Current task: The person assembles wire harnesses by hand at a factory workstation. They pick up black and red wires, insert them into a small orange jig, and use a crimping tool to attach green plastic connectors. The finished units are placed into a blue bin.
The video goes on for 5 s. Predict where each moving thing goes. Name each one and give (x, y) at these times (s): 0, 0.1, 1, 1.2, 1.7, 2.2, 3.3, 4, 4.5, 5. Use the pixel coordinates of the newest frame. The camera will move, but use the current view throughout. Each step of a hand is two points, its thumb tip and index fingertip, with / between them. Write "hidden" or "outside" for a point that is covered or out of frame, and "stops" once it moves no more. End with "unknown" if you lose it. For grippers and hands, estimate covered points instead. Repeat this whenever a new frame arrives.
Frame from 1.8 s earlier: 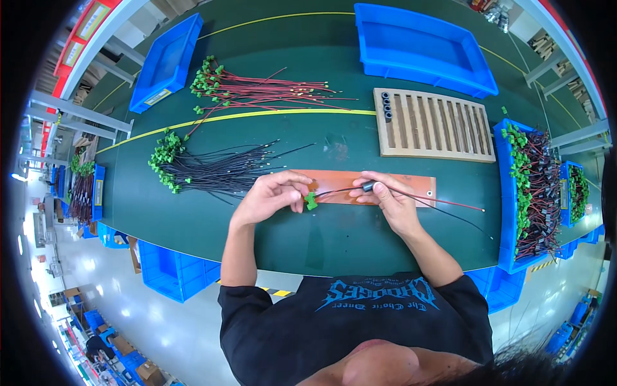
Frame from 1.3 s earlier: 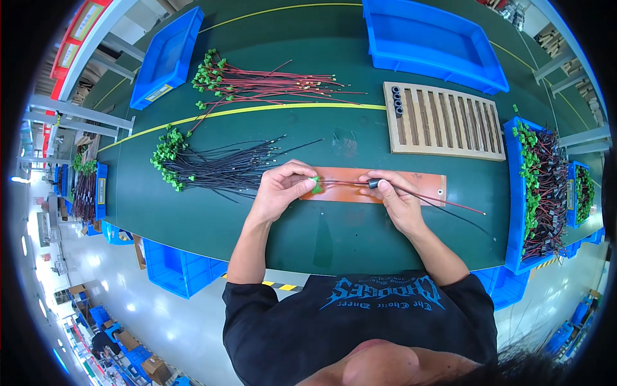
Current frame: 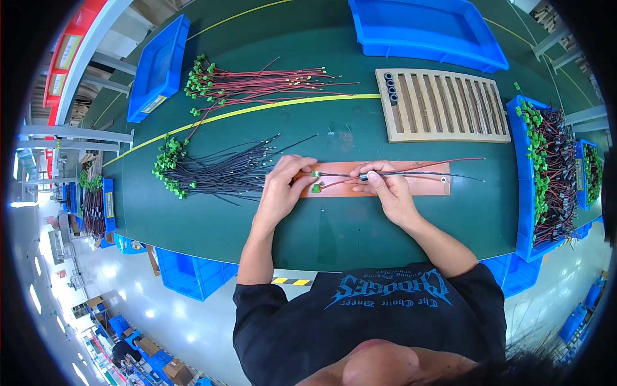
red and black wire pair with green connectors and ferrite core: (365, 177) (365, 177) (366, 176) (365, 177) (359, 178) (360, 175) (364, 169) (366, 172) (365, 178) (384, 166)
left hand: (313, 180)/(311, 167) (311, 184)/(307, 170) (310, 188)/(310, 176) (311, 186)/(312, 171) (312, 187)/(315, 171) (311, 185)/(314, 170) (302, 143)/(303, 130) (281, 137)/(293, 120) (357, 152)/(357, 147) (363, 153)/(362, 151)
right hand: (370, 173)/(360, 172) (370, 173)/(360, 172) (371, 177)/(363, 168) (370, 176)/(363, 168) (365, 174)/(350, 165) (368, 170)/(353, 166) (365, 167)/(350, 158) (361, 171)/(352, 162) (371, 188)/(368, 176) (385, 174)/(386, 163)

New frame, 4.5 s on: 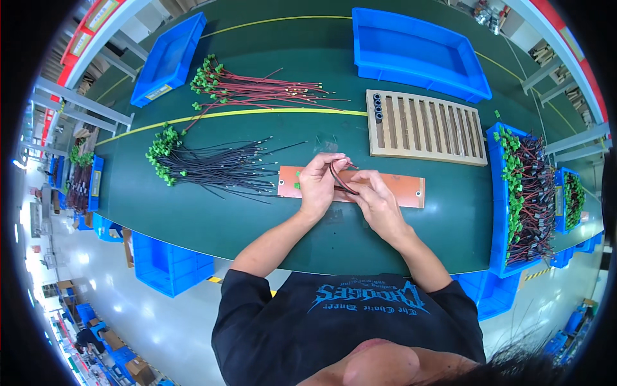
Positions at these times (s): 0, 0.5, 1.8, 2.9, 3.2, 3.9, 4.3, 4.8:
red and black wire pair with green connectors and ferrite core: (345, 186) (365, 177) (364, 179) (365, 184) (362, 182) stops
left hand: (341, 161)/(342, 157) (346, 164)/(345, 162) (345, 178)/(346, 177) (342, 187)/(345, 187) (349, 183)/(347, 178) (348, 185)/(345, 182) stops
right hand: (350, 195)/(348, 184) (365, 185)/(366, 176) (365, 186)/(365, 174) (370, 187)/(378, 182) (368, 186)/(376, 180) (366, 190)/(371, 175) (367, 186)/(371, 172) (373, 184)/(370, 177)

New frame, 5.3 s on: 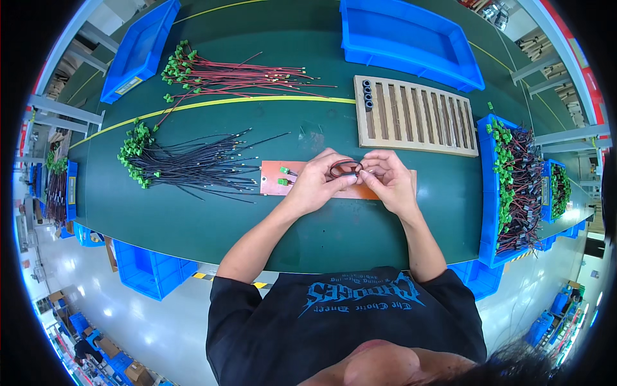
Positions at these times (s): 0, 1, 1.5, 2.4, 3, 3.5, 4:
left hand: (352, 179)/(355, 164) (342, 165)/(350, 174) (339, 169)/(348, 175) (362, 179)/(362, 180) stops
right hand: (363, 174)/(364, 157) (363, 181)/(360, 165) (362, 173)/(364, 172) (386, 175)/(388, 173) (384, 173)/(378, 168) stops

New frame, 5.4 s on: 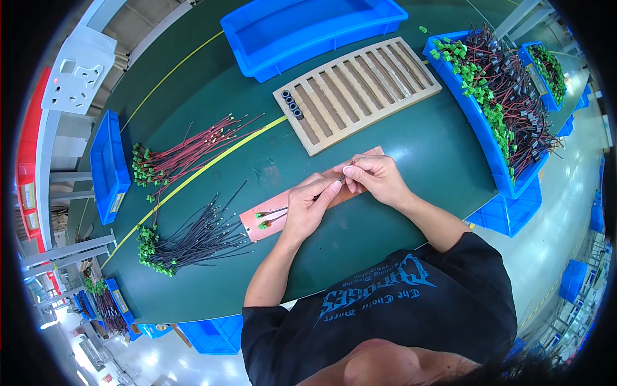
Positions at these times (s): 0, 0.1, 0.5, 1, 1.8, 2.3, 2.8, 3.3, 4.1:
left hand: (338, 186)/(341, 181) (337, 186)/(341, 181) (339, 185)/(343, 180) (316, 198)/(310, 183) (307, 202)/(310, 199) (306, 201)/(307, 192) (308, 201)/(306, 196) (318, 198)/(312, 194) (324, 195)/(313, 184)
right hand: (345, 168)/(343, 181) (345, 168)/(341, 180) (345, 170)/(343, 179) (351, 172)/(361, 174) (353, 172)/(362, 172) (353, 173)/(363, 172) (353, 173)/(362, 173) (355, 173)/(365, 171) (364, 168)/(376, 169)

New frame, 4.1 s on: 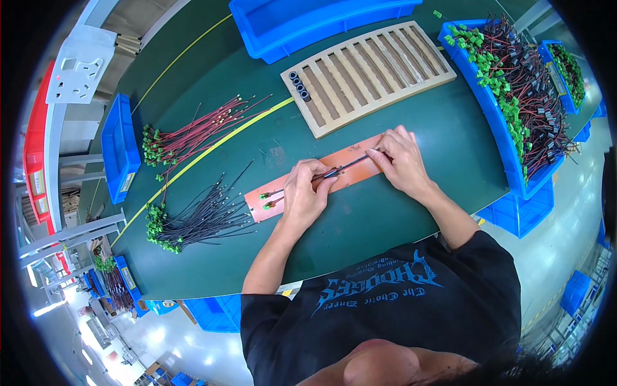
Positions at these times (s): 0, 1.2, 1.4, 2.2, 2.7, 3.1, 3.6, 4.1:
red and black wire pair with green connectors and ferrite core: (331, 174) (335, 170) (334, 172) (334, 171) (332, 168) (327, 172) (316, 184) (322, 172)
left hand: (330, 178)/(319, 166) (340, 172)/(337, 160) (361, 152)/(357, 149) (335, 186)/(330, 166) (332, 176)/(332, 163) (329, 181)/(328, 161) (311, 191)/(322, 181) (316, 173)/(325, 163)
right hand: (371, 152)/(384, 155) (374, 150)/(386, 152) (372, 150)/(384, 151) (374, 145)/(386, 147) (366, 137)/(379, 143) (364, 135)/(373, 142) (326, 123)/(324, 129) (314, 123)/(306, 117)

